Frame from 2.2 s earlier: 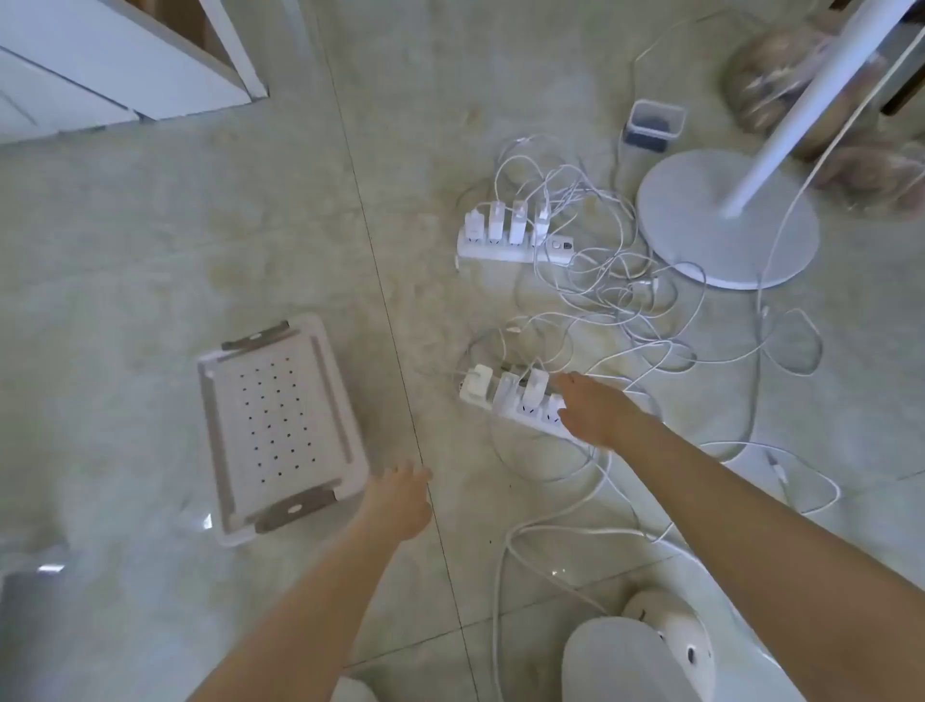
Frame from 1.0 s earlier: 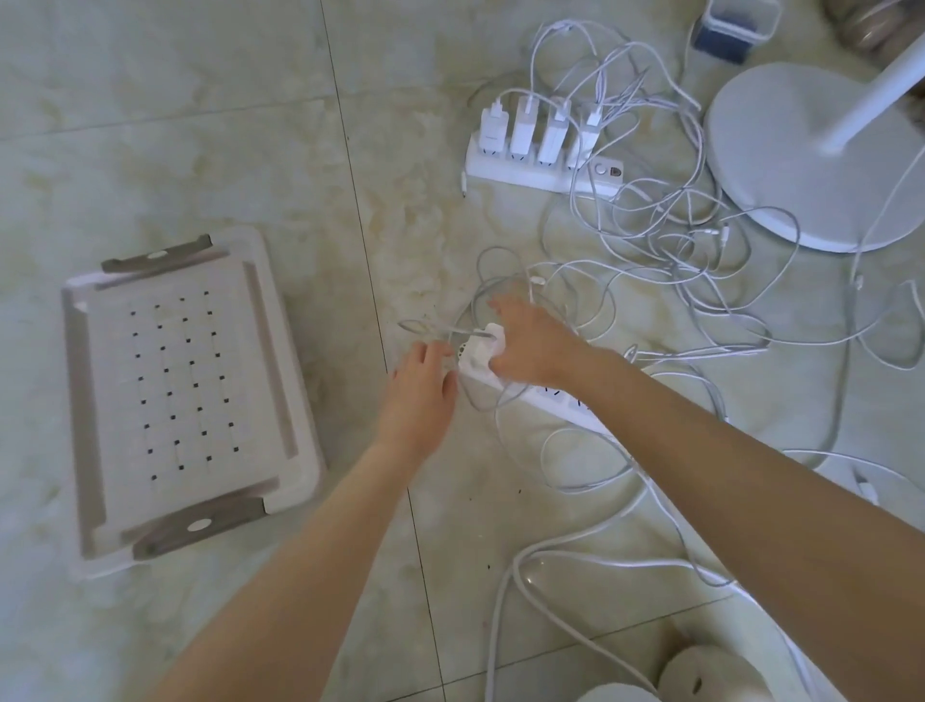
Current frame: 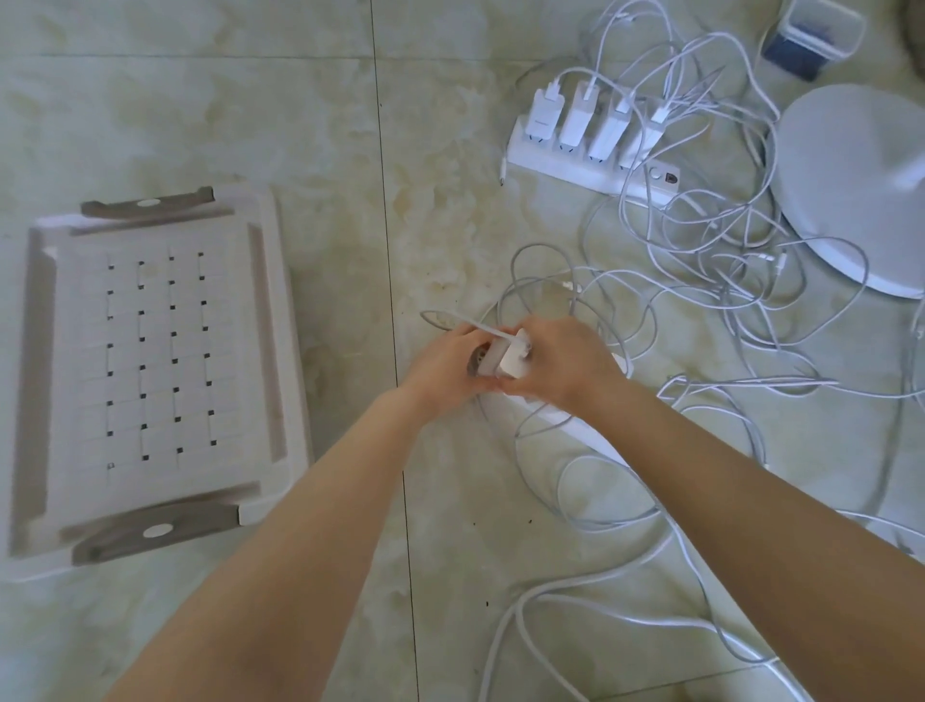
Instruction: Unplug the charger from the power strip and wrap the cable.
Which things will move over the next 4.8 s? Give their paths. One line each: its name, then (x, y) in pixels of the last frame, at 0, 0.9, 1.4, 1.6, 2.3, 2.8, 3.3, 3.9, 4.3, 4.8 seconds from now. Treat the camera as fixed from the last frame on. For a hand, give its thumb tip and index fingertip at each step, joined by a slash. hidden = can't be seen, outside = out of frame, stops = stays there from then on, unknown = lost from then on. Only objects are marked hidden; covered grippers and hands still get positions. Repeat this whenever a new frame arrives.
white charger with grey cable: (510, 356) (568, 327) (647, 323) (720, 330) hidden hidden hidden hidden hidden hidden
left hand: (508, 383)/(512, 328) (489, 375)/(497, 338) (616, 372)/(613, 294) (700, 350)/(641, 288) unknown
right hand: (486, 377)/(511, 344) (529, 343)/(564, 295) (587, 248)/(627, 275) (678, 249)/(654, 298) unknown

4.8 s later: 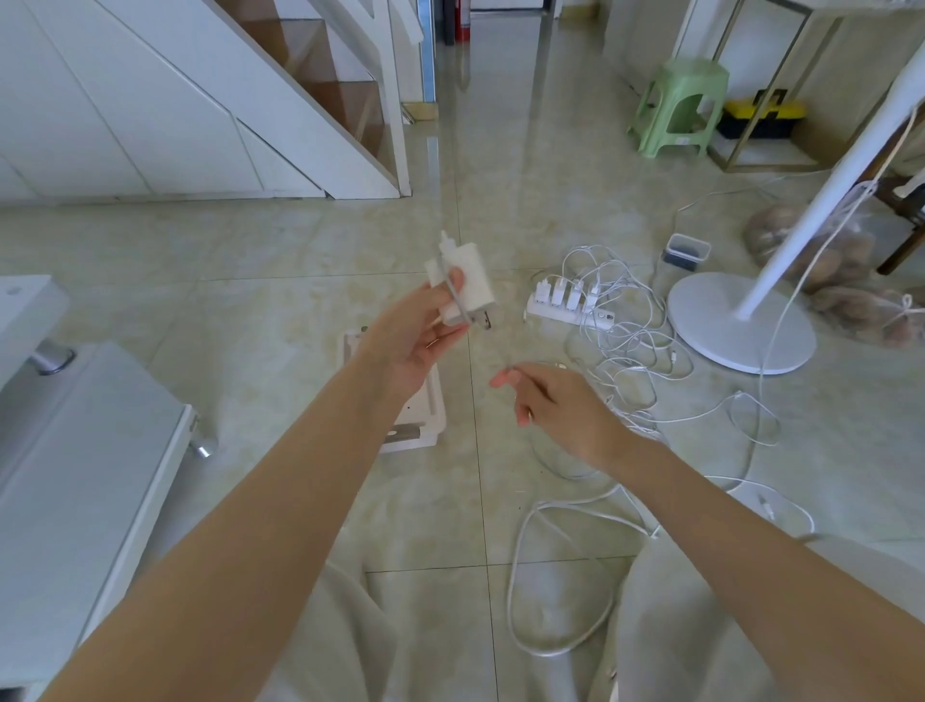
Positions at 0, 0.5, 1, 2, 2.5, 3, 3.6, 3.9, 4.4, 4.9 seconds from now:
white charger with grey cable: (461, 282) (469, 295) (487, 370) (460, 297) (477, 352) (506, 375) (535, 329) (517, 306) (515, 328) (499, 354)
left hand: (462, 277)/(465, 283) (476, 305)/(471, 290) (476, 385)/(506, 342) (475, 297)/(465, 284) (453, 357)/(473, 355) (490, 396)/(526, 347) (517, 340)/(541, 314) (522, 317)/(522, 295) (492, 345)/(508, 319) (471, 352)/(503, 330)
right hand: (512, 370)/(487, 387) (484, 409)/(483, 425) (535, 345)/(542, 358) (487, 375)/(460, 381) (532, 347)/(531, 363) (568, 314)/(560, 336) (541, 363)/(520, 391) (521, 372)/(498, 394) (516, 393)/(518, 420) (539, 378)/(530, 397)

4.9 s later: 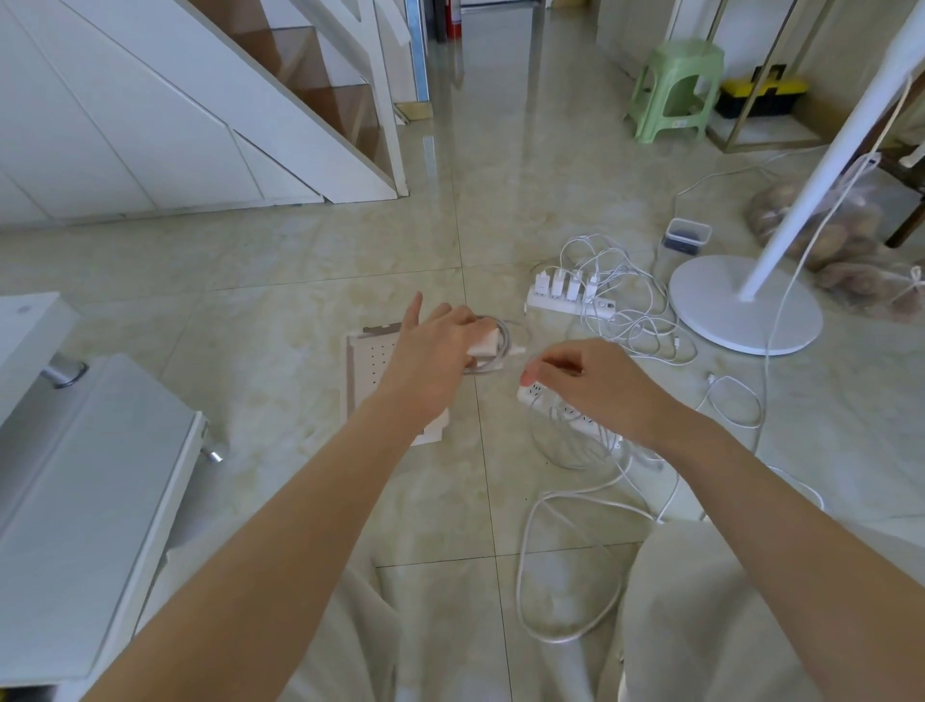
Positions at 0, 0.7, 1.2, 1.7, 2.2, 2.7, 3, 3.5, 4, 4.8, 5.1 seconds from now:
white charger with grey cable: (487, 344) (520, 351) (481, 294) (466, 299) (471, 354) (483, 389) (491, 375) (445, 298) (463, 310) (486, 388) (504, 395)
left hand: (461, 344)/(492, 321) (502, 369)/(528, 306) (478, 324)/(486, 295) (452, 310)/(457, 282) (442, 352)/(477, 336) (454, 392)/(497, 361) (476, 390)/(511, 340) (444, 320)/(442, 296) (447, 309)/(453, 305) (454, 384)/(496, 371) (483, 395)/(520, 366)
right hand: (526, 366)/(518, 385) (531, 333)/(515, 342) (502, 357)/(483, 374) (495, 365)/(482, 378) (502, 363)/(497, 372) (533, 342)/(536, 365) (519, 353)/(510, 384) (475, 381)/(452, 386) (480, 401)/(477, 421) (536, 366)/(538, 371) (543, 350)/(534, 364)

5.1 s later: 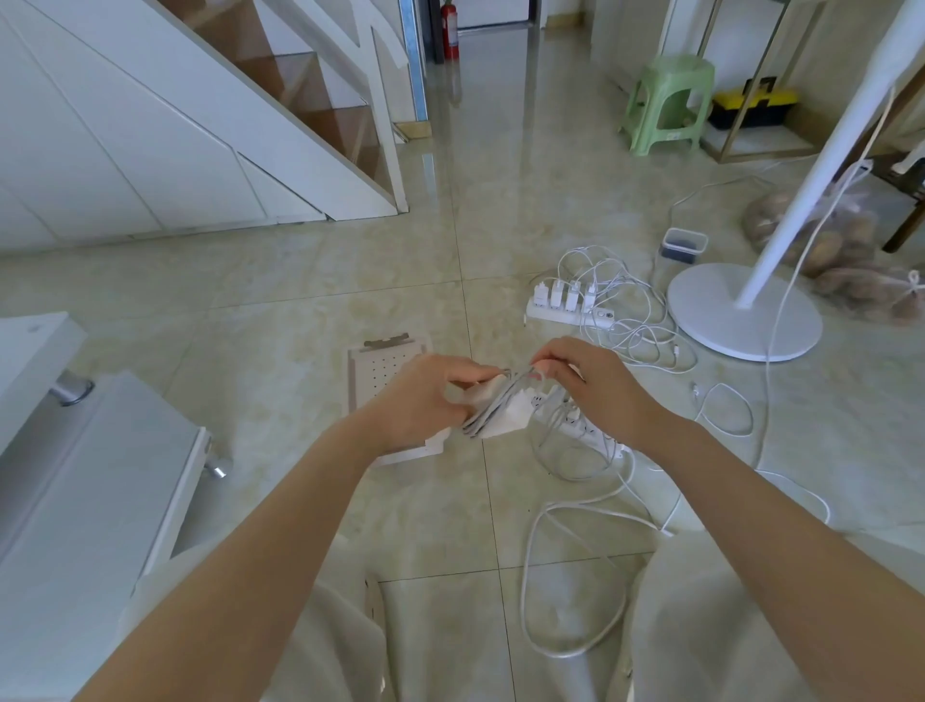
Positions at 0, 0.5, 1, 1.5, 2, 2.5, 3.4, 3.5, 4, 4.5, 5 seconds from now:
white charger with grey cable: (500, 405) (517, 362) (459, 300) (474, 362) (508, 395) (487, 325) (474, 354) (469, 361) (477, 414) (505, 379) (457, 457)
left hand: (479, 405)/(514, 376) (509, 379)/(520, 338) (464, 325)/(458, 286) (450, 366)/(481, 339) (480, 401)/(518, 359) (474, 348)/(492, 312) (437, 366)/(470, 338) (436, 366)/(472, 342) (450, 409)/(494, 396) (494, 394)/(510, 353) (456, 476)/(462, 447)
right hand: (537, 360)/(529, 374) (528, 378)/(515, 417) (513, 381)/(499, 402) (501, 389)/(510, 402) (548, 347)/(543, 364) (517, 388)/(492, 382) (504, 395)/(503, 412) (507, 389)/(506, 403) (514, 384)/(508, 379) (511, 394)/(488, 401) (482, 490)/(473, 482)

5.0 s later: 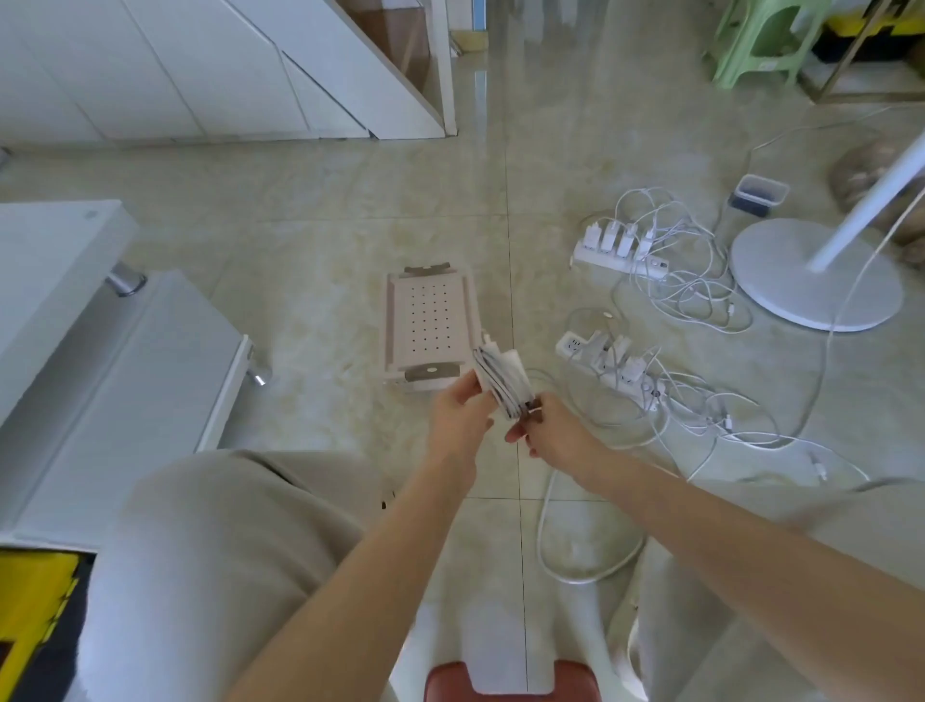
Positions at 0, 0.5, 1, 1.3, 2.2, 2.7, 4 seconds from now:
white charger with grey cable: (504, 381) (415, 408) (348, 480) (346, 500) (298, 531) (326, 532) (340, 508)
left hand: (502, 398)/(514, 370) (418, 411)/(414, 406) (346, 486)/(337, 484) (339, 510)/(313, 488) (283, 520)/(299, 501) (295, 518)/(324, 497) (325, 501)/(344, 475)
right hand: (525, 417)/(515, 409) (457, 424)/(450, 426) (404, 440)/(390, 453) (372, 464)/(341, 461) (314, 516)/(310, 512) (346, 503)/(331, 493) (359, 486)/(335, 467)

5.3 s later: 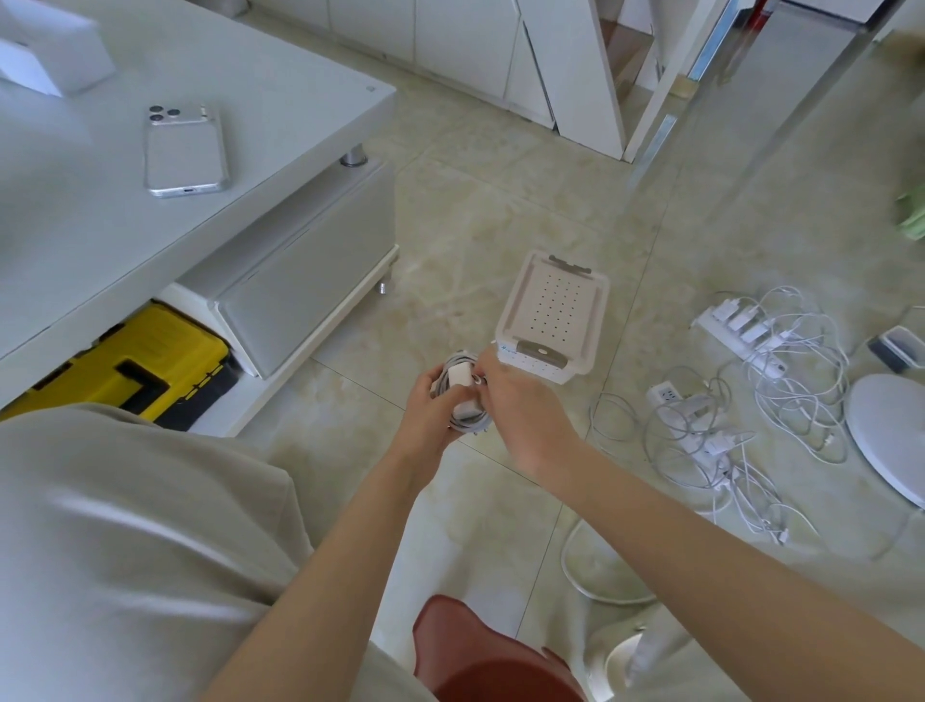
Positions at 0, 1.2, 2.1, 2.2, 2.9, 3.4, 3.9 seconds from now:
white charger with grey cable: (462, 391) (453, 417) (492, 397) (496, 402) (582, 385) (612, 350) (616, 355)
left hand: (475, 392)/(462, 364) (467, 399)/(448, 384) (518, 385)/(494, 365) (518, 387)/(496, 371) (602, 381)/(578, 354) (588, 326)/(585, 316) (542, 356)/(554, 347)
right hand: (486, 391)/(478, 368) (497, 412)/(499, 415) (526, 407)/(514, 398) (543, 408)/(522, 403) (567, 425)/(573, 386) (580, 356)/(612, 351) (596, 361)/(623, 352)

